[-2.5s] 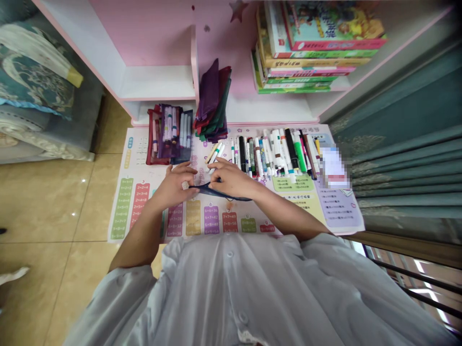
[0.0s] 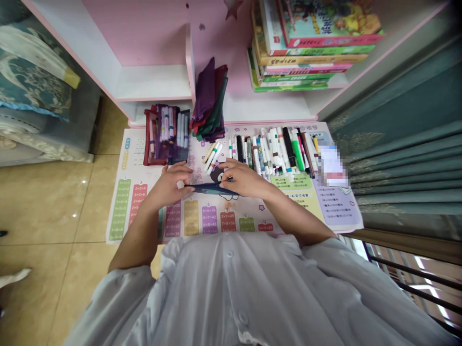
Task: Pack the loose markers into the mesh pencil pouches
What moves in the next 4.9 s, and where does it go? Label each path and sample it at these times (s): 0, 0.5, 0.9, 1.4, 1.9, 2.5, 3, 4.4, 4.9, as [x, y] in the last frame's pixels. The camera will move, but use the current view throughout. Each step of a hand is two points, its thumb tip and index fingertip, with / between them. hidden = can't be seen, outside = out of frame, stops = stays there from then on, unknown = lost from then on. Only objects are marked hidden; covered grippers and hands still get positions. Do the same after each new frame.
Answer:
right hand: [221, 185]/[222, 188] [223, 185]/[224, 188] [225, 184]/[226, 189] [227, 185]/[227, 189] [231, 184]/[231, 188] [235, 184]/[236, 189] [238, 183]/[238, 188] [247, 181]/[249, 187] [251, 180]/[253, 185]

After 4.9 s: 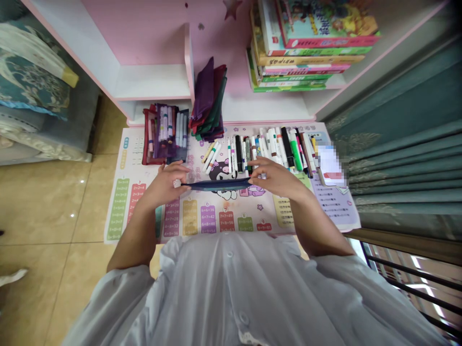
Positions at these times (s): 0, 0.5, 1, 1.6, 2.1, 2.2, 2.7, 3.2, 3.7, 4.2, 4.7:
dark blue mesh pouch: [218, 185] [219, 184] [220, 183] [221, 184] [221, 185] [223, 186] [199, 172] [161, 138] [176, 132] [185, 128] [185, 128]
left hand: [189, 188]/[182, 188] [189, 187]/[181, 188] [189, 186]/[181, 187] [188, 187]/[180, 187] [194, 191]/[195, 184] [201, 192]/[202, 185] [171, 178]/[173, 181] [145, 143]/[149, 145] [164, 133]/[161, 134] [196, 103]/[190, 118] [197, 110]/[195, 116]
right hand: [250, 180]/[252, 185] [253, 179]/[256, 184] [257, 177]/[259, 182] [259, 177]/[262, 183] [258, 179]/[259, 185] [257, 180]/[258, 185] [245, 173]/[244, 171] [214, 210]/[211, 211] [216, 206]/[213, 208] [218, 204]/[215, 205] [219, 201]/[216, 202]

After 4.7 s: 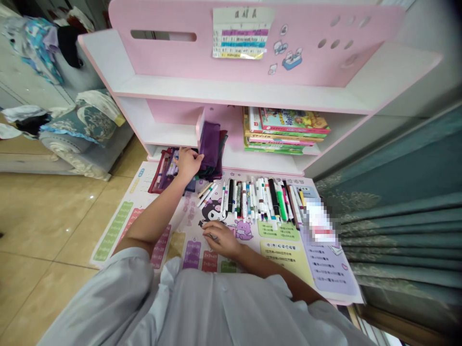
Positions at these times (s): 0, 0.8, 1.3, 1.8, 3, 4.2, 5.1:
purple mesh pouch: [209, 147] [233, 222] [232, 228] [232, 227] stops
left hand: [202, 157]/[200, 161] [204, 226]/[200, 229] [208, 227]/[204, 226] [204, 225]/[198, 223] [205, 228]/[198, 227] stops
right hand: [206, 237]/[204, 238] [218, 233]/[216, 224] [220, 229]/[219, 232] [215, 227]/[216, 230] [196, 222]/[202, 224] [209, 223]/[208, 228] [211, 223]/[211, 228]

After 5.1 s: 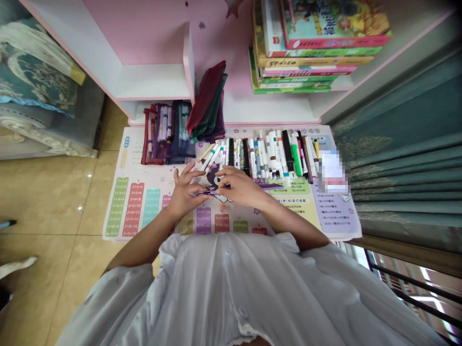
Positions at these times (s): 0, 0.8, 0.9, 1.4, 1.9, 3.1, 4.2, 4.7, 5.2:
right hand: [218, 189]/[219, 195] [222, 189]/[221, 196] [223, 189]/[222, 196] [225, 188]/[226, 195] [229, 188]/[230, 195] [241, 186]/[244, 193] [250, 185]/[253, 191] [255, 184]/[257, 191] [262, 183]/[264, 190]

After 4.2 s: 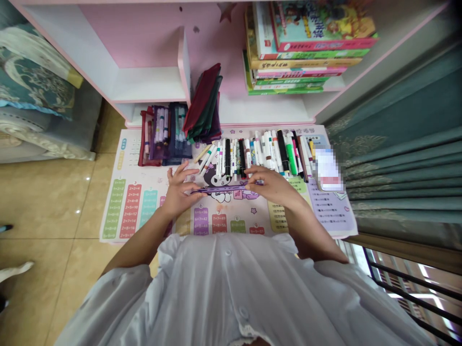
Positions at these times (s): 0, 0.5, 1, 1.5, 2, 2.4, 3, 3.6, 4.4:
purple mesh pouch: [237, 187] [237, 188] [236, 187] [236, 186] [236, 186] [236, 186] [236, 186] [236, 184] [209, 190]
left hand: [207, 193]/[199, 193] [206, 193]/[198, 193] [205, 192]/[197, 193] [205, 192]/[196, 192] [205, 192]/[197, 192] [206, 192]/[197, 192] [206, 191]/[197, 192] [203, 191]/[194, 193] [206, 205]/[201, 202]
right hand: [246, 185]/[249, 191] [251, 184]/[253, 190] [258, 182]/[261, 189] [263, 182]/[265, 189] [269, 182]/[272, 187] [272, 182]/[275, 186] [275, 181]/[279, 185] [276, 177]/[278, 181] [214, 191]/[222, 199]

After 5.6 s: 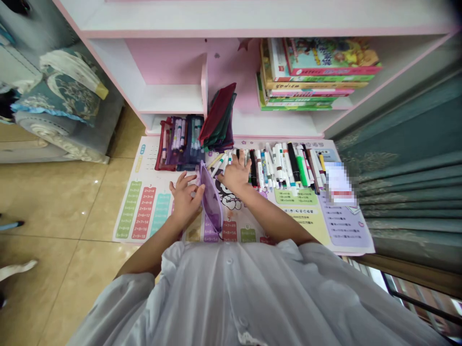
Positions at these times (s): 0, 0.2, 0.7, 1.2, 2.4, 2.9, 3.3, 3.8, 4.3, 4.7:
white marker with purple band: [220, 165] [223, 164] [209, 189] [206, 191] [206, 199] [206, 199] hidden hidden hidden hidden
white marker with teal band: [217, 164] [217, 164] [217, 164] [217, 164] [223, 160] [215, 184] [207, 192] [206, 198] stops
left hand: [202, 186]/[198, 197] [203, 187]/[198, 195] [200, 180]/[198, 190] [198, 179]/[195, 190] stops
right hand: [218, 174]/[225, 169] [220, 174]/[225, 171] [210, 202]/[212, 202] [207, 201]/[209, 197] [217, 171]/[225, 165] [213, 185]/[217, 186] [207, 197]/[209, 193] [208, 181]/[211, 185] [217, 157]/[214, 156] [217, 157]/[214, 158]

